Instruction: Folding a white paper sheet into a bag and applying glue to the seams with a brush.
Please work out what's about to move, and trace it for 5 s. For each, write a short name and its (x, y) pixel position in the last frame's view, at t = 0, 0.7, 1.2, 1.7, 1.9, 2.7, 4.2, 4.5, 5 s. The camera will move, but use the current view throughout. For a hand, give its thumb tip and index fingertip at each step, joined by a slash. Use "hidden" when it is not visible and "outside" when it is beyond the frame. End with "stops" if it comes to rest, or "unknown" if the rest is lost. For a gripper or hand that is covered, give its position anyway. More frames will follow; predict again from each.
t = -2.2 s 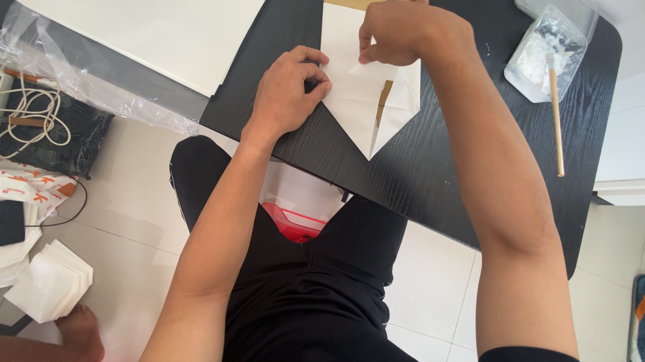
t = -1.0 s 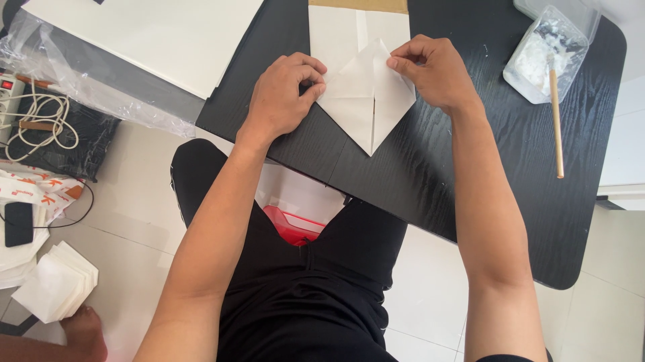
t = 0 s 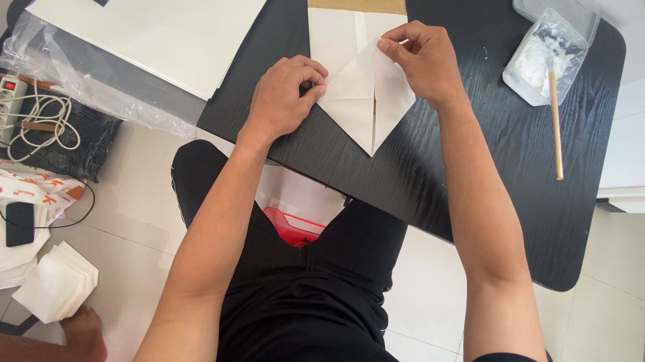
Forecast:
left hand: (319, 88)/(321, 90) (336, 75)/(336, 69) (375, 57)/(376, 53) (379, 57)/(381, 54) (382, 54)/(380, 55) stops
right hand: (382, 44)/(383, 42) (400, 78)/(400, 74) (392, 61)/(392, 58) (397, 59)/(394, 57) (390, 61)/(391, 51) (390, 57)/(390, 32) (403, 62)/(398, 57) (401, 62)/(397, 53) (397, 52)/(397, 37)

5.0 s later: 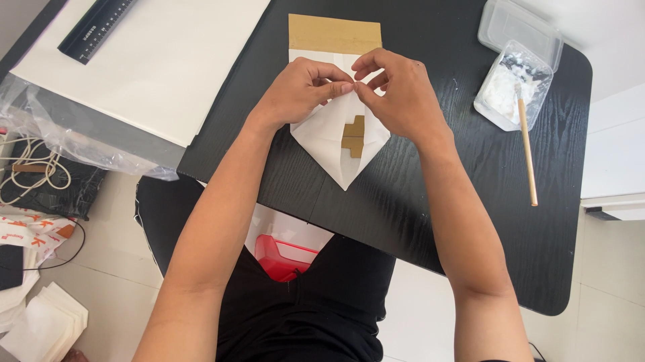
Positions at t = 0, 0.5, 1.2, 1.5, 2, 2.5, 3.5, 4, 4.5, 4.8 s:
white paper bag with brown top band: (340, 103) (339, 101) (340, 100) (340, 100) (338, 98) (341, 95) (337, 91) stops
left hand: (351, 89)/(351, 90) (349, 87)/(350, 85) (348, 85)/(347, 82) (348, 84)/(347, 82) (344, 85)/(342, 84) (332, 86)/(333, 82) (298, 116)/(302, 111) (298, 117)/(305, 109) stops
right hand: (362, 88)/(360, 74) (368, 90)/(367, 87) (361, 88)/(360, 88) (361, 89)/(360, 88) (361, 86)/(360, 84) (372, 101)/(369, 96) (380, 122)/(380, 120) stops

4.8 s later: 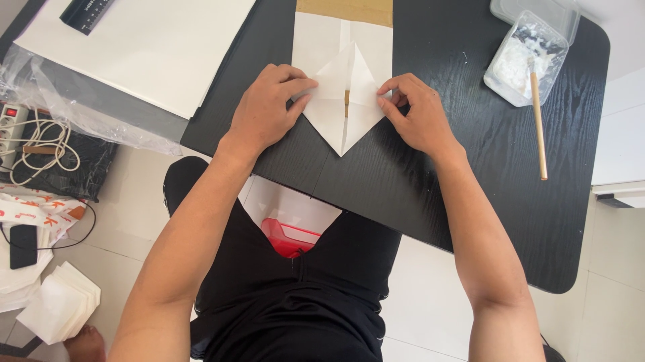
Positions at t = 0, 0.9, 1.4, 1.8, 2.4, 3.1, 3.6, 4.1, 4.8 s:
left hand: (304, 96)/(313, 86) (325, 162)/(325, 147) (309, 93)/(321, 76) (309, 86)/(313, 83) (310, 86)/(317, 77) (307, 84)/(318, 71) (308, 86)/(318, 74) (312, 90)/(322, 78) (319, 78)/(322, 70)
right hand: (383, 102)/(382, 96) (377, 100)/(380, 93) (385, 100)/(383, 98) (386, 102)/(380, 97) (385, 103)/(380, 97) (377, 105)/(378, 96) (377, 103)/(377, 91) (378, 102)/(379, 88) (381, 98)/(381, 82)

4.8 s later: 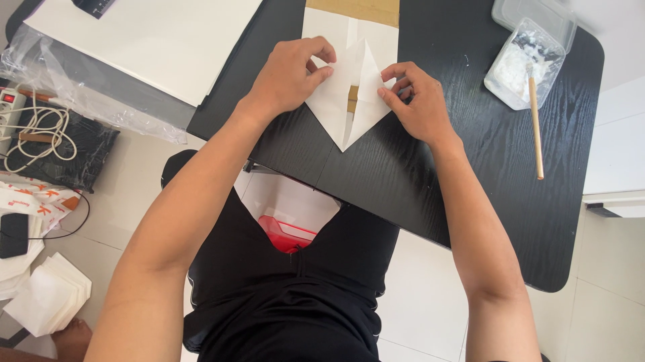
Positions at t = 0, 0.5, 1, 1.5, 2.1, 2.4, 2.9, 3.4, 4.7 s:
white paper bag with brown top band: (351, 63) (352, 67) (360, 78) (355, 68) (352, 65) (351, 61) (349, 62) (349, 69) (348, 60)
left hand: (324, 71)/(327, 63) (390, 55)/(385, 51) (375, 88)/(380, 68) (370, 67)/(378, 51) (377, 52)/(379, 37) (346, 26)/(340, 21) (313, 76)/(309, 81) stops
right hand: (384, 93)/(385, 78) (392, 94)/(392, 89) (390, 96)/(391, 94) (391, 96)/(392, 97) (388, 96)/(390, 90) (395, 95)/(394, 81) (399, 53)/(398, 34) (337, 72)/(336, 63) (363, 41)/(367, 27)

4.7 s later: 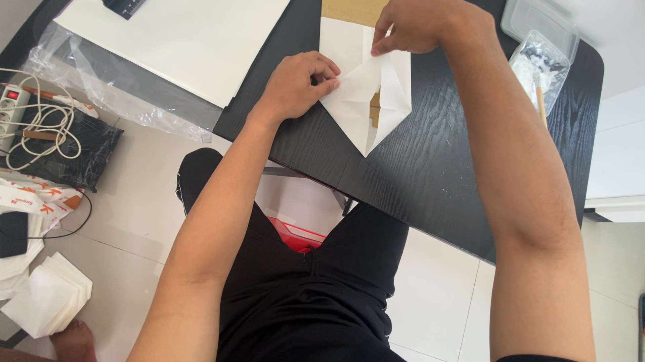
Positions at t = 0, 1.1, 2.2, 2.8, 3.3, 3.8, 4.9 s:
right hand: (381, 51)/(384, 38) (387, 52)/(386, 41) (380, 105)/(374, 42) (402, 59)/(393, 48) (399, 55)/(395, 48) (395, 55)/(395, 50) (386, 51)/(386, 40)

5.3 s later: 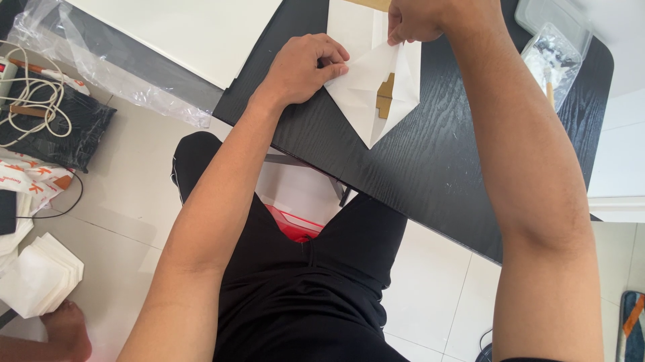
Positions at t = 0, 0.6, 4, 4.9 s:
left hand: (342, 67)/(336, 74) (341, 67)/(335, 74) (341, 66)/(334, 71) (360, 53)/(353, 51)

